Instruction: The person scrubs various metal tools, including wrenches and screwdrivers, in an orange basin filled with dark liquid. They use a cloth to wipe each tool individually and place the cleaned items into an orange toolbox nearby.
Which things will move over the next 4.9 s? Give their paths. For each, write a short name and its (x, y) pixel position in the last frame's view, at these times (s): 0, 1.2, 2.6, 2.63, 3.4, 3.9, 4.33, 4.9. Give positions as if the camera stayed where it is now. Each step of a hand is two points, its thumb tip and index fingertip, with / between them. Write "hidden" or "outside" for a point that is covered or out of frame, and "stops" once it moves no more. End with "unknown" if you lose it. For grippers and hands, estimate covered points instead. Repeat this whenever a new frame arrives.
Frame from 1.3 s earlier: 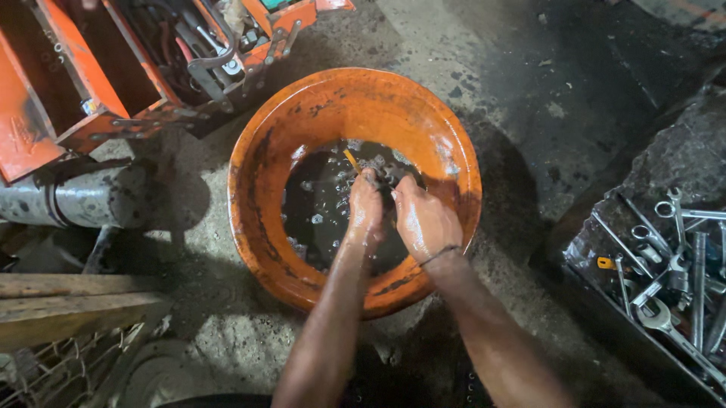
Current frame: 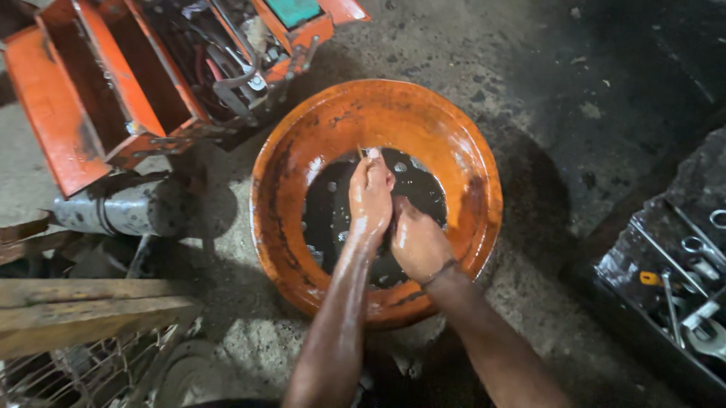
thin yellow blade strip: (362, 154) (364, 159) (365, 160) (364, 162) (391, 177) (391, 172) (387, 169) (381, 165)
chrome socket: hidden (390, 180) (390, 195) (390, 197) (402, 201) (394, 205) (387, 209) (390, 194)
dark wet cloth rag: (396, 213) (413, 184) (419, 208) (419, 211) (410, 229) (405, 223) (396, 237) (406, 209)
left hand: (374, 153)/(384, 176) (382, 154)/(383, 175) (382, 162)/(389, 184) (383, 162)/(391, 184) (402, 171)/(399, 188) (395, 173)/(382, 187) (396, 174)/(387, 184) (395, 159)/(371, 180)
right hand: (392, 218)/(392, 203) (420, 220)/(421, 196) (409, 212)/(430, 188) (406, 213)/(428, 185) (409, 207)/(411, 213) (403, 215)/(405, 216) (394, 214)/(394, 221) (405, 202)/(409, 199)

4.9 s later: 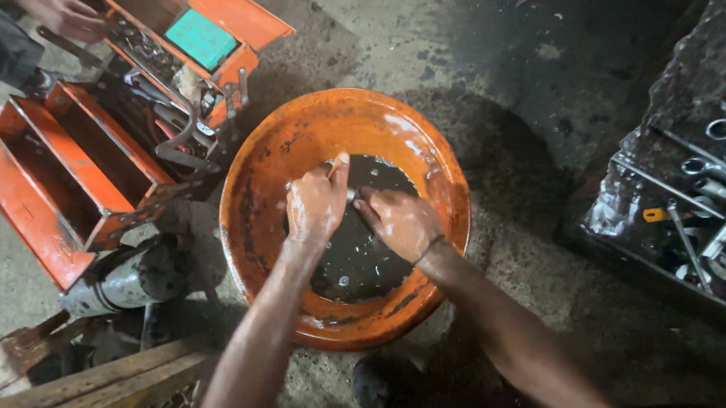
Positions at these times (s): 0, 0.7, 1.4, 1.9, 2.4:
thin yellow blade strip: (332, 170) (316, 183) (296, 199) (304, 191) (325, 211)
chrome socket: (351, 195) (298, 188) (304, 188) (308, 170) (339, 208)
dark wet cloth rag: (363, 207) (408, 242) (367, 253) (369, 223) (381, 215)
left hand: (342, 160)/(330, 186) (278, 154)/(291, 174) (283, 162)/(319, 178) (286, 162)/(314, 151) (322, 188)/(334, 200)
right hand: (358, 202)/(365, 196) (383, 212)/(374, 238) (385, 267)/(392, 249) (394, 232)/(390, 212) (397, 217)/(395, 204)

